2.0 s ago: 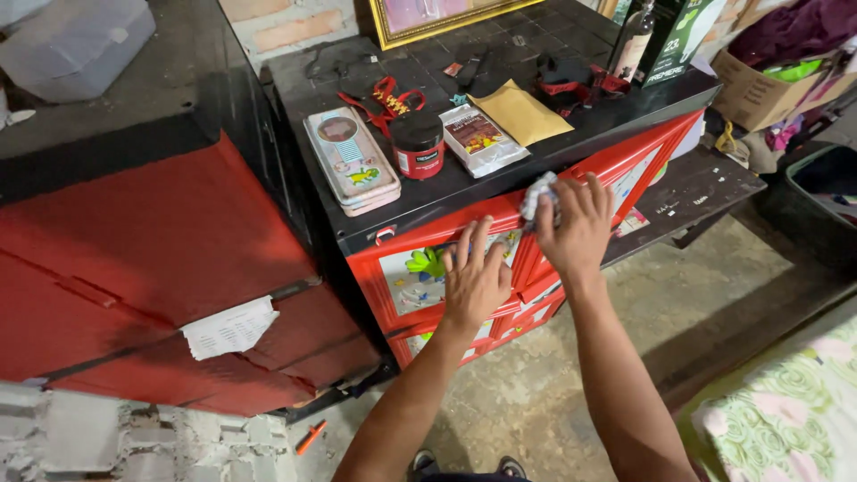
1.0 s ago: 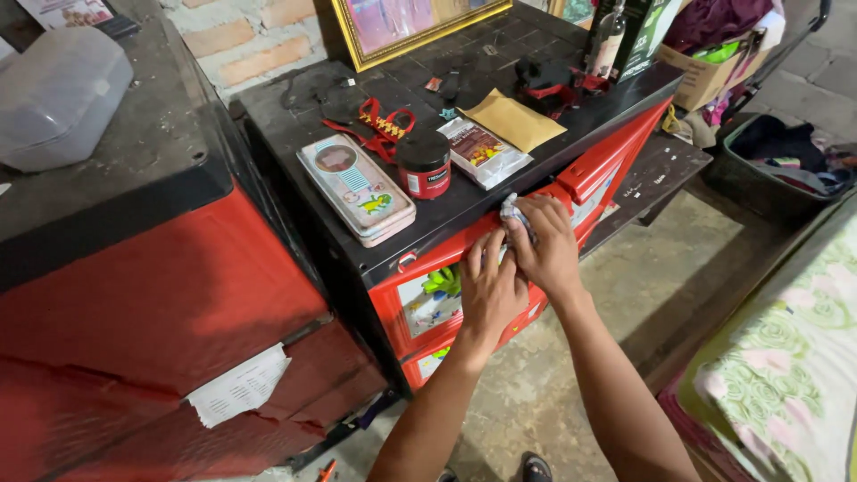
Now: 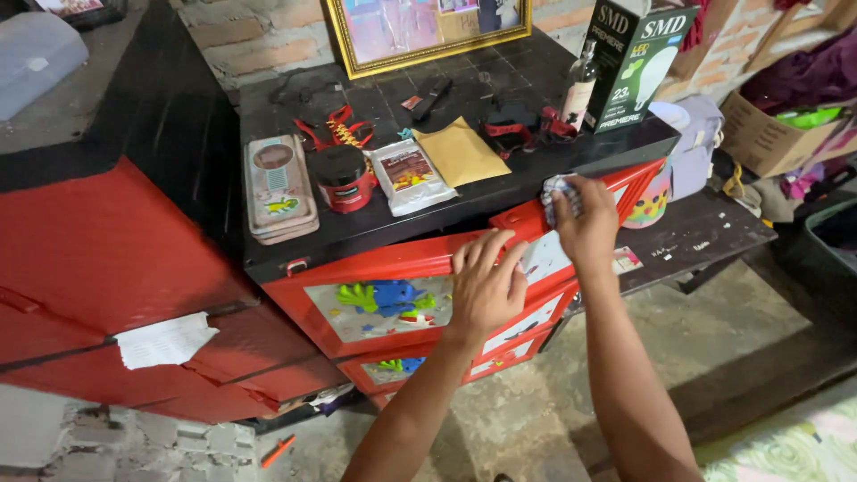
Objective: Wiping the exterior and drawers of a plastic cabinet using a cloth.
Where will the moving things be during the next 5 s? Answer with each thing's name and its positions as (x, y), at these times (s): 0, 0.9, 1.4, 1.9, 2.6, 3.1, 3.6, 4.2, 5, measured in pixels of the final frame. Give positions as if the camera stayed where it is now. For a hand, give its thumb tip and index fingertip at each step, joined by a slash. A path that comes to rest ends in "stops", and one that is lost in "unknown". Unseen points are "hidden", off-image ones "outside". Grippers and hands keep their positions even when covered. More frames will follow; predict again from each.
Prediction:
blue-and-white checked cloth: (560, 198) (592, 195) (548, 208) (513, 213) (598, 190) (654, 172) (684, 170) (677, 176) (593, 218)
red cabinet door with worn white panel: (556, 244) (563, 248) (561, 245) (574, 234) (562, 238) (558, 233) (554, 234) (556, 236) (575, 237)
red cabinet door with blue cartoon: (386, 303) (400, 303) (400, 303) (394, 299) (425, 301) stops
left hand: (518, 271)/(521, 245) (525, 263)/(528, 237) (519, 266)/(515, 235) (519, 269)/(515, 244) (582, 253)/(582, 220) (587, 236)/(584, 205) (582, 235)/(578, 209) (581, 237)/(579, 210) (575, 280)/(575, 250)
right hand: (555, 195)/(566, 181) (594, 202)/(598, 187) (547, 217)/(551, 200) (506, 219)/(514, 201) (592, 191)/(606, 174) (645, 174)/(661, 157) (682, 167)/(696, 153) (672, 187)/(696, 162) (596, 239)/(596, 212)

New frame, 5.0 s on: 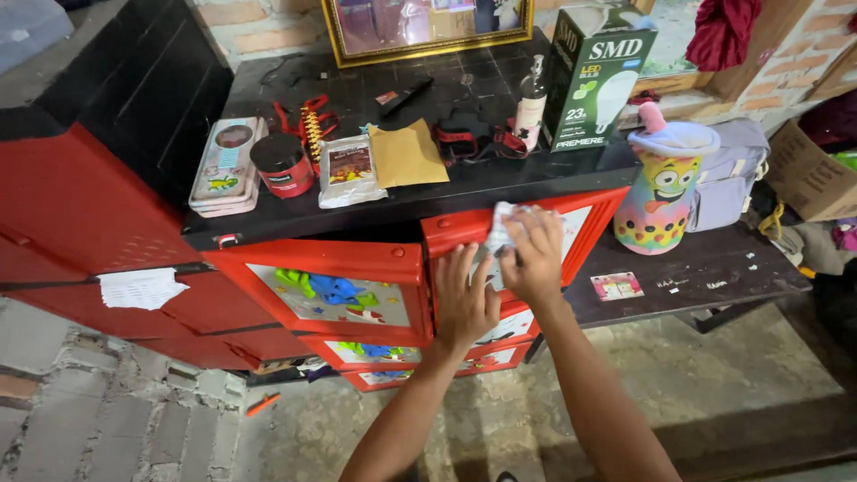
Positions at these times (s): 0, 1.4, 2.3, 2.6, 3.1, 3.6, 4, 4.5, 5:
blue-and-white checked cloth: (505, 226) (403, 251) (394, 251) (392, 255) (447, 269) (403, 263) (472, 258) (412, 287) (477, 251)
red cabinet door with worn white panel: (522, 245) (476, 258) (458, 263) (459, 263) (476, 270) (485, 272) (488, 287) (497, 273) (513, 279)
red cabinet door with blue cartoon: (332, 295) (286, 300) (261, 300) (263, 303) (268, 302) (273, 296) stops
left hand: (488, 287)/(488, 256) (412, 303)/(411, 286) (386, 293)/(386, 288) (387, 296)/(387, 285) (397, 301)/(400, 284) (421, 306)/(409, 284) (437, 316)/(416, 281) (441, 310)/(409, 265) (445, 297)/(422, 260)
right hand: (509, 247)/(505, 220) (388, 263)/(408, 228) (373, 259)/(404, 236) (372, 267)/(402, 233) (432, 277)/(456, 250) (392, 273)/(402, 241) (466, 265)/(469, 244) (422, 309)/(415, 284) (477, 261)/(476, 244)

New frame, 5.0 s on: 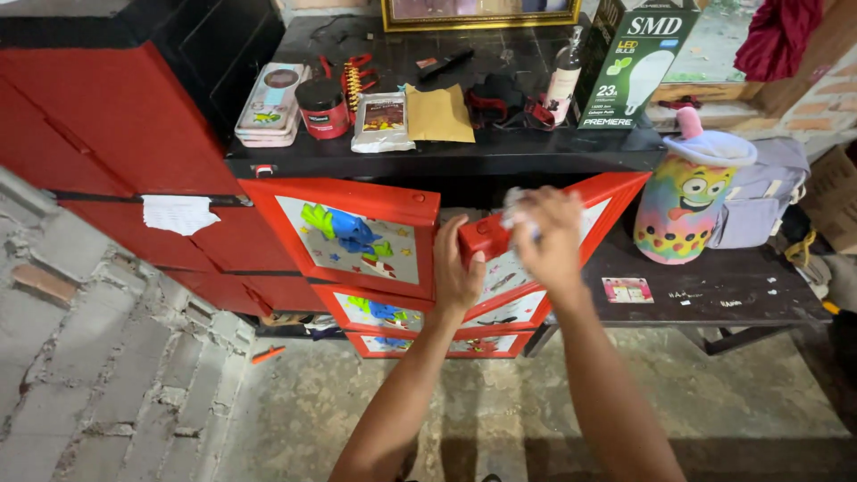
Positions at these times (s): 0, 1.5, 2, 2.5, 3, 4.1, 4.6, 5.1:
blue-and-white checked cloth: (520, 212) (493, 217) (512, 257) (554, 305) (573, 307) (510, 312) (447, 299) (435, 257)
red cabinet door with worn white panel: (552, 241) (523, 231) (533, 219) (559, 231) (565, 229) (538, 238) (490, 230) (481, 217)
left hand: (484, 254)/(463, 219) (475, 258)/(454, 222) (479, 276)/(496, 264) (514, 285)/(537, 275) (529, 298)/(559, 277) (491, 271)/(509, 254) (422, 256)/(435, 220) (407, 268)/(418, 233)
right hand: (519, 222)/(519, 206) (492, 221)/(496, 207) (507, 263)/(513, 245) (533, 321)/(552, 304) (552, 320)/(579, 308) (493, 321)/(511, 310) (446, 310)/(453, 294) (425, 261)/(446, 258)

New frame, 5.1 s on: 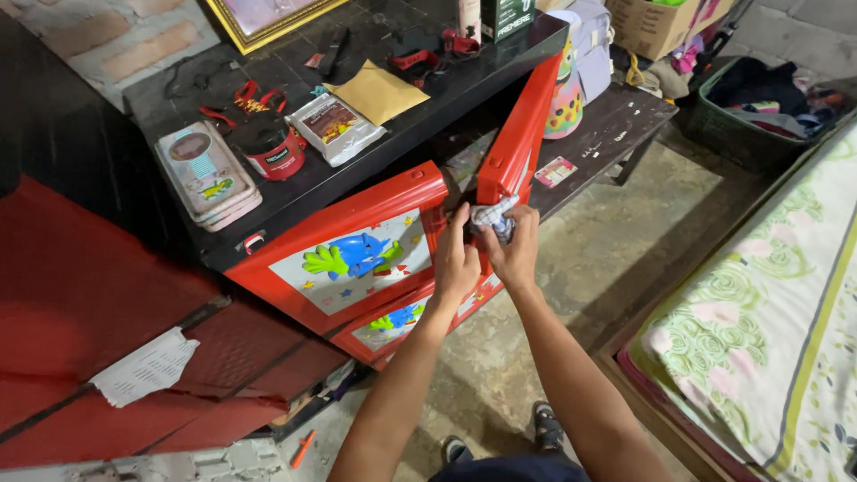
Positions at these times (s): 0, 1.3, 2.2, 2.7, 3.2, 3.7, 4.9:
blue-and-white checked cloth: (494, 218) (482, 239) (475, 195) (474, 193) (470, 203) (479, 184) (490, 162)
red cabinet door with worn white panel: (520, 161) (512, 155) (519, 154) (515, 154) (513, 155) (517, 143) (505, 159)
left hand: (466, 245)/(464, 206) (468, 250)/(464, 207) (468, 242)/(454, 209) (468, 243)/(452, 211) (464, 245)/(453, 217) (475, 226)/(468, 191) (484, 211)/(472, 174)
right hand: (484, 228)/(507, 213) (484, 235)/(486, 231) (471, 192)/(483, 184) (475, 190)/(483, 180) (469, 209)/(477, 194) (476, 176)/(481, 166) (493, 175)/(490, 154)

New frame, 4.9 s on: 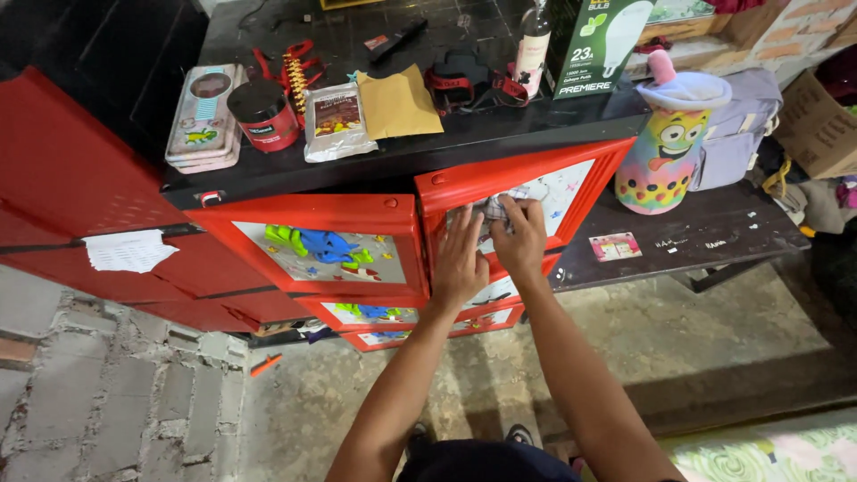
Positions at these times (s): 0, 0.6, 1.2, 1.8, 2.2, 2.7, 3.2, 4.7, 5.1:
blue-and-white checked cloth: (503, 205) (493, 207) (530, 197) (543, 193) (594, 181) (593, 184) (612, 171) (541, 226) (549, 187)
left hand: (478, 252)/(478, 211) (476, 254)/(473, 213) (502, 241)/(508, 201) (502, 237)/(512, 199) (505, 238)/(511, 198) (505, 238)/(512, 200) (505, 237)/(506, 209) (498, 234)/(499, 212) (479, 239)/(497, 213)
right hand: (503, 219)/(506, 197) (493, 221)/(493, 198) (538, 200)/(548, 175) (556, 203)/(556, 180) (594, 191)/(605, 166) (595, 183)/(605, 167) (617, 176)/(631, 160) (543, 238)/(549, 215) (551, 194)/(564, 176)

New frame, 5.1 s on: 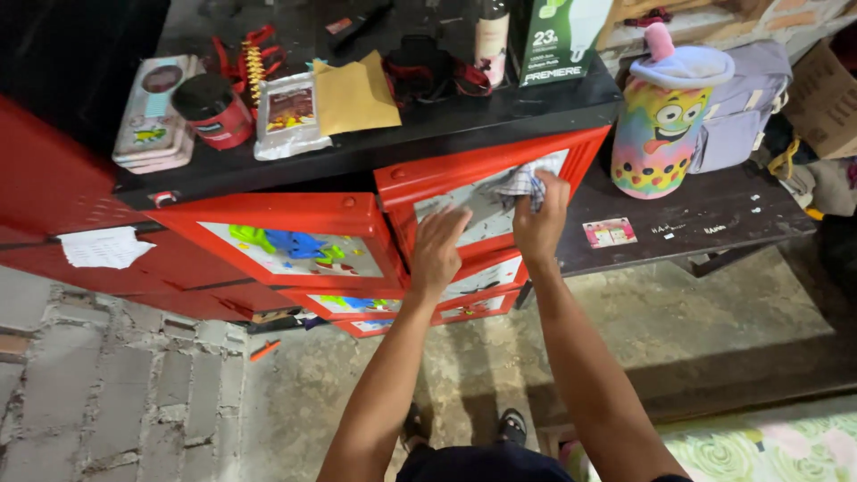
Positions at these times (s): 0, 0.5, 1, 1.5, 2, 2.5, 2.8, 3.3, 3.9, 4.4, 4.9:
blue-and-white checked cloth: (524, 183) (446, 216) (436, 224) (412, 250) (412, 253) (436, 260) (432, 256) (446, 249) (508, 237) (509, 238) (520, 241)
red cabinet door with worn white panel: (486, 204) (482, 205) (480, 216) (462, 211) (471, 201) (471, 202) (471, 198) (477, 198) (458, 213) stops
left hand: (450, 238)/(468, 211) (422, 252)/(431, 249) (413, 274)/(423, 268) (389, 284)/(397, 281) (388, 290)/(389, 291) (383, 294)/(389, 286) (388, 291)/(395, 281) (422, 285)/(428, 261) (444, 284)/(442, 253) stops
right hand: (527, 191)/(539, 172) (453, 215)/(464, 198) (443, 222)/(449, 202) (417, 262)/(418, 240) (404, 272)/(417, 247) (438, 271)/(446, 251) (432, 265)/(447, 245) (451, 257)/(453, 238) (512, 239)/(518, 223) (512, 248)/(523, 227) (520, 245)/(534, 229)

